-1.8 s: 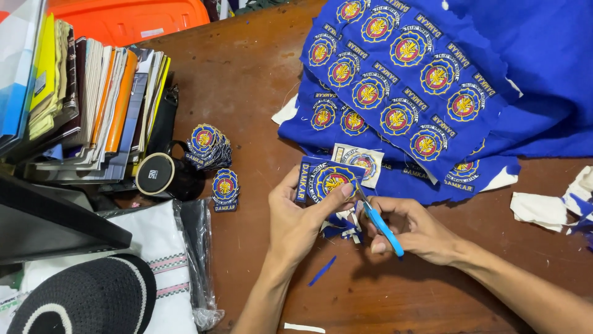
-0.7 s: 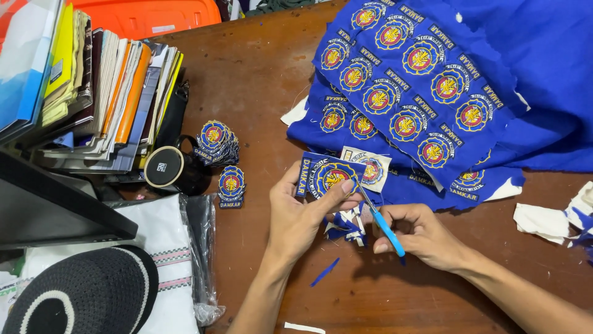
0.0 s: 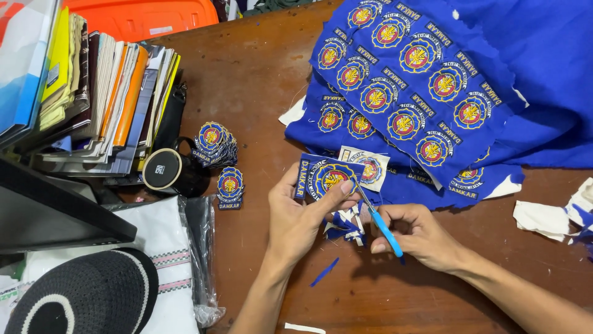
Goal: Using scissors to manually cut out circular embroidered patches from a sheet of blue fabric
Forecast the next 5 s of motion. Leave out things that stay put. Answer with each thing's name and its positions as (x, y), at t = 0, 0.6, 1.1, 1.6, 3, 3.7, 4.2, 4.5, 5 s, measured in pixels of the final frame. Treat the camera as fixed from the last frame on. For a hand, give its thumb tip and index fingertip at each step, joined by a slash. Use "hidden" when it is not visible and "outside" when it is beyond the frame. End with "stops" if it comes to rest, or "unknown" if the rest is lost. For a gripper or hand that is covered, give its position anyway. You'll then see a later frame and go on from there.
blue embroidered DAMKAR patch: (329, 180) (335, 185) (337, 186) (331, 190) stops
left hand: (352, 185)/(337, 172) (358, 190)/(341, 175) (358, 188)/(341, 176) (343, 193)/(326, 154) (353, 195)/(344, 181) (355, 193)/(345, 181) (354, 194)/(344, 182) (351, 194)/(342, 180) (348, 195)/(339, 180)

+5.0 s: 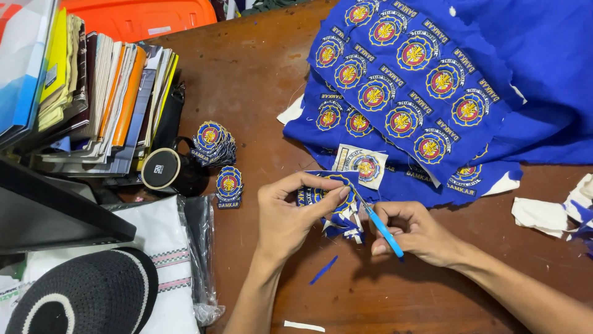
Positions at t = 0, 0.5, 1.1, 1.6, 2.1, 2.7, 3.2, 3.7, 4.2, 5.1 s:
blue embroidered DAMKAR patch: (329, 191) (331, 195) (332, 192) (336, 190) (338, 189) (341, 185) (341, 185) (342, 185) (340, 186) (332, 185)
left hand: (347, 193)/(338, 178) (352, 196)/(343, 182) (352, 193)/(343, 180) (357, 191)/(347, 179) (358, 188)/(346, 176) (364, 185)/(350, 173) (364, 185)/(351, 174) (364, 185)/(350, 174) (361, 187)/(350, 175) (355, 185)/(350, 170)
right hand: (368, 256)/(380, 246) (369, 258)/(380, 245) (362, 254)/(375, 246) (361, 249)/(376, 241) (361, 245)/(377, 238) (362, 239)/(378, 234) (362, 237)/(379, 233) (363, 238)/(380, 235) (362, 239)/(379, 236) (360, 242)/(374, 236)

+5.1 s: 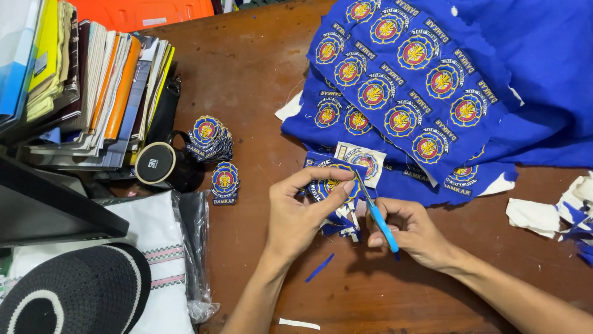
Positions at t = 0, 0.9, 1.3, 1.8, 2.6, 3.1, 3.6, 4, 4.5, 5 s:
left hand: (355, 185)/(350, 170) (350, 189)/(348, 172) (350, 189)/(345, 171) (353, 186)/(348, 169) (351, 189)/(345, 167) (346, 194)/(343, 171) (347, 199)/(345, 175) (347, 199)/(345, 174) (342, 202)/(342, 178) (344, 203)/(343, 179)
right hand: (358, 242)/(372, 237) (361, 246)/(375, 238) (363, 246)/(377, 238) (361, 241)/(376, 236) (362, 247)/(377, 240) (367, 250)/(382, 242) (368, 253)/(381, 244) stops

